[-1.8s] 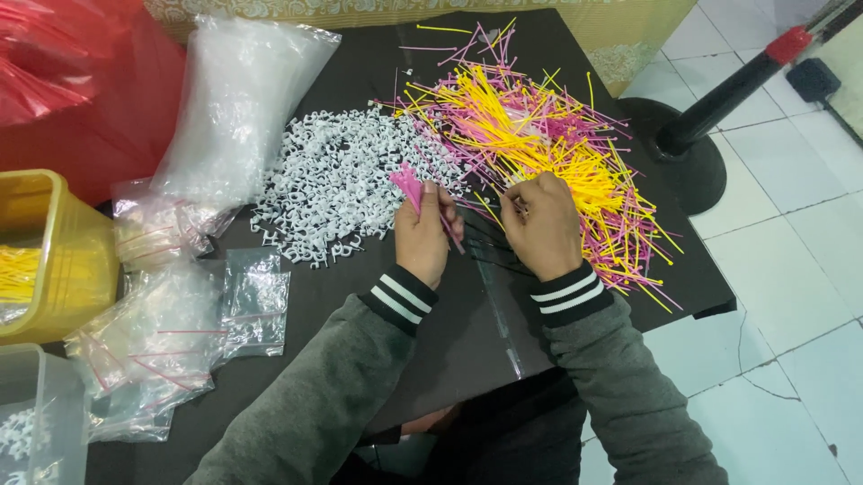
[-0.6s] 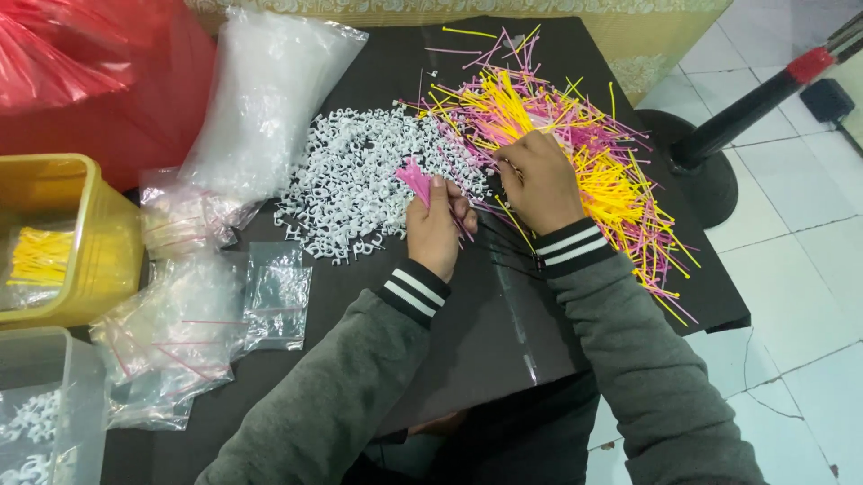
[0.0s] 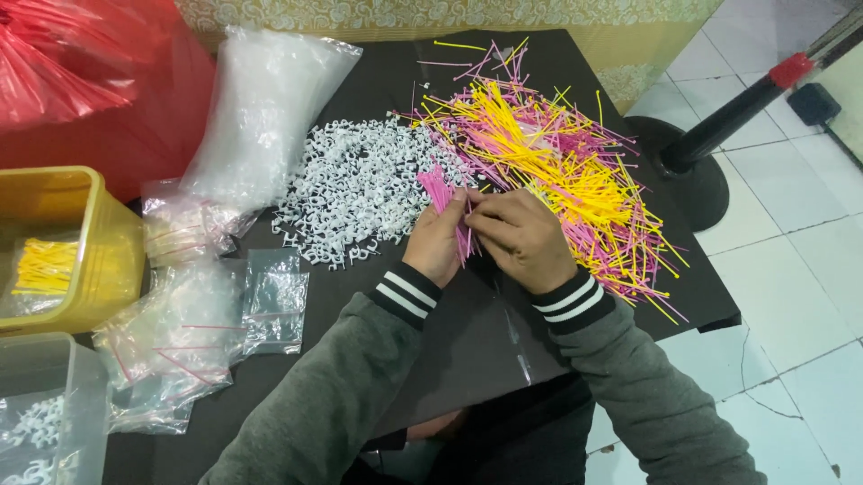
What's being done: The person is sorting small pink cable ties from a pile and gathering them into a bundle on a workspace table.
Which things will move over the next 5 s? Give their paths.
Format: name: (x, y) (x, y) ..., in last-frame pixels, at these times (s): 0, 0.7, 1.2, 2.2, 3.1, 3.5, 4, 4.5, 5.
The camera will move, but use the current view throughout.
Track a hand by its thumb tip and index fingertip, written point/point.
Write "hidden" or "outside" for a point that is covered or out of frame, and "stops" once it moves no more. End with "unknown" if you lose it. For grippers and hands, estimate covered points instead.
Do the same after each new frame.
bundle of pink cable ties: (446, 207) (465, 213) (485, 253) (462, 228) (489, 264) (468, 244) (481, 271) (459, 264) (440, 295)
left hand: (463, 187)/(485, 191) (495, 209)/(500, 225) (512, 233)/(515, 261) (483, 213)/(501, 242) (505, 235)/(528, 249) (494, 220)/(508, 236) (515, 259)/(508, 291) (491, 245)/(516, 250) (422, 297)/(390, 262)
right hand: (470, 224)/(462, 219) (548, 219)/(496, 208) (526, 233)/(501, 200) (575, 252)/(571, 247) (514, 265)/(508, 259) (528, 281)/(507, 257) (525, 260)/(486, 216) (474, 292)/(449, 291) (445, 307)/(438, 338)

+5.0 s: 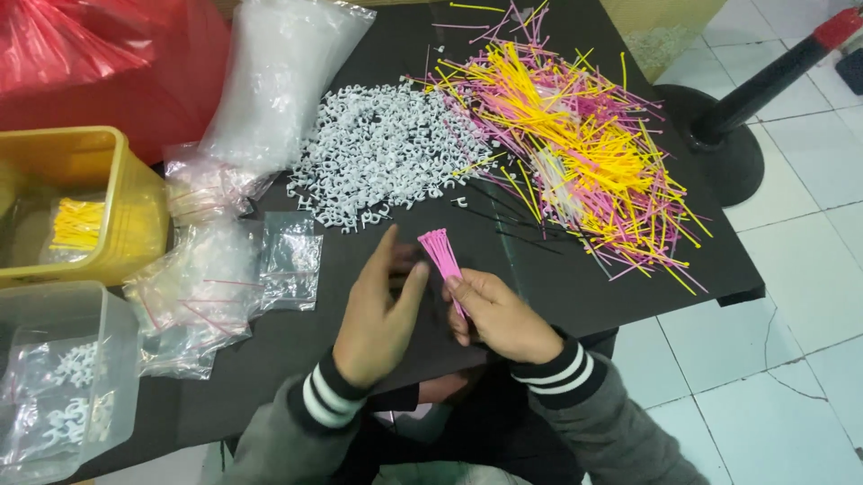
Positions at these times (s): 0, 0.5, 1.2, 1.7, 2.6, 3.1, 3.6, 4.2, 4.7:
bundle of pink cable ties: (444, 264) (425, 285) (415, 287) (417, 296) stops
clear plastic bag: hidden hidden hidden hidden hidden hidden (195, 95) (316, 200) (353, 279)
left hand: (424, 264)/(395, 231) (416, 319)/(410, 281) (424, 332)/(409, 286) (330, 264)/(324, 241) (240, 146)/(244, 151) (235, 139)/(234, 139) (171, 99)/(160, 91) (136, 177)/(153, 170) (136, 189)/(97, 143)
right hand: (449, 277)/(442, 307) (448, 284)/(474, 312) (434, 292)/(432, 274) (434, 300)/(432, 285) (433, 302)/(432, 290) (432, 302)/(430, 291) (432, 302)/(430, 289) (449, 286)/(489, 205) (397, 331)/(394, 341)

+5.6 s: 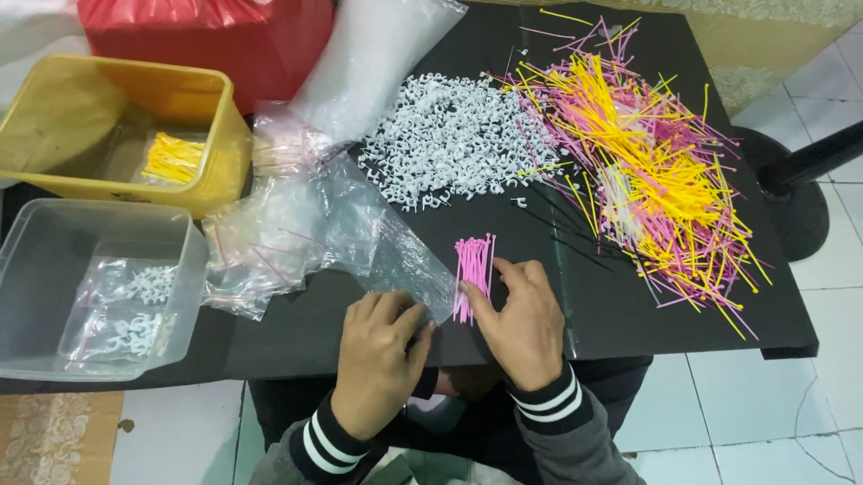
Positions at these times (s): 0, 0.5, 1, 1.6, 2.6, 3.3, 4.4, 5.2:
bundle of pink cable ties: (472, 276) (478, 276) (481, 275) (488, 267) (506, 246) (500, 221) (523, 225) (501, 221)
left hand: (431, 322)/(425, 313) (416, 314)/(416, 322) (422, 301)/(418, 321) (426, 295)/(424, 306) (428, 294)/(426, 301) (490, 217)/(466, 185) (527, 222)/(534, 249) (503, 198)/(515, 230)
right hand: (464, 286)/(495, 259) (485, 283)/(503, 267) (510, 274)/(508, 275) (509, 246)/(501, 254) (514, 225)/(504, 223) (505, 195)/(491, 197) (533, 185)/(510, 148) (508, 257)/(484, 277)

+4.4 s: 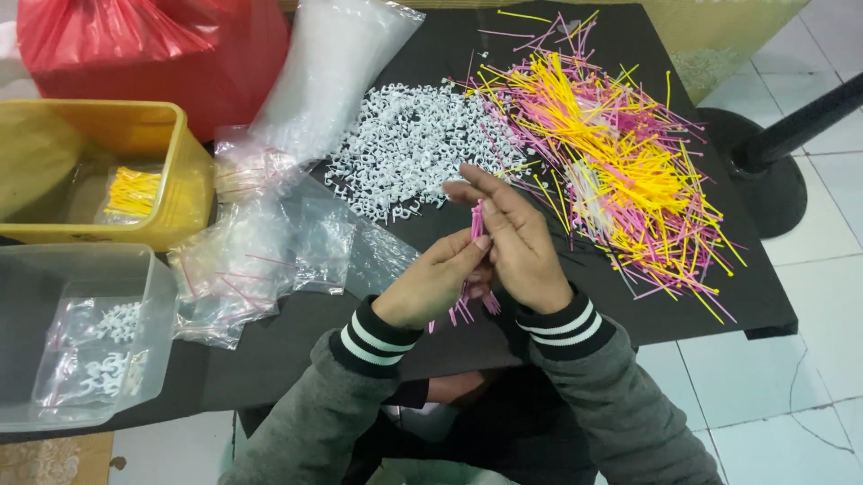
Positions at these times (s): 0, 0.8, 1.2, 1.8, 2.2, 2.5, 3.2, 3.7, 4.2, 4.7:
bundle of pink cable ties: (479, 240) (453, 240) (456, 251) (468, 274) (423, 324) (415, 313) (374, 293) (360, 293) stops
clear plastic bag: (378, 256) (378, 256) (378, 256) (375, 263) (369, 259) (374, 264) (355, 268) (361, 275) stops
left hand: (487, 234)/(496, 261) (451, 217)/(468, 248) (445, 239)/(463, 229) (409, 326)/(390, 305) (388, 305)/(386, 302) (400, 315)/(398, 312) (390, 329)/(392, 324) (389, 327)/(389, 325) stops
right hand: (484, 200)/(459, 165) (467, 273)/(447, 294) (468, 276)/(456, 310) (486, 306)/(472, 329) (446, 354)/(443, 381) (437, 336)/(438, 367) (406, 327)/(413, 343) (456, 316)/(456, 293) (491, 284)/(495, 285) (488, 297)/(488, 302)

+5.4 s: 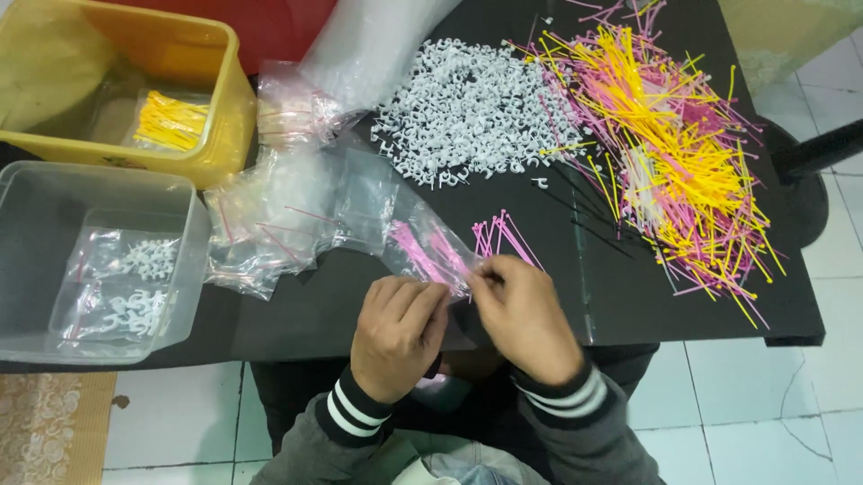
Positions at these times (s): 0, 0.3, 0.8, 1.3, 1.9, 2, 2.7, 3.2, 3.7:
left hand: (445, 292)/(447, 292) (438, 289)/(441, 285) (433, 292)/(438, 288) stops
right hand: (467, 276)/(472, 284) (472, 289)/(474, 279) (496, 276)/(534, 246) (481, 260)/(508, 227) (557, 291)/(559, 295) (559, 268)/(560, 271) (502, 244)/(514, 237) (493, 246)/(514, 229) (517, 246)/(522, 231)

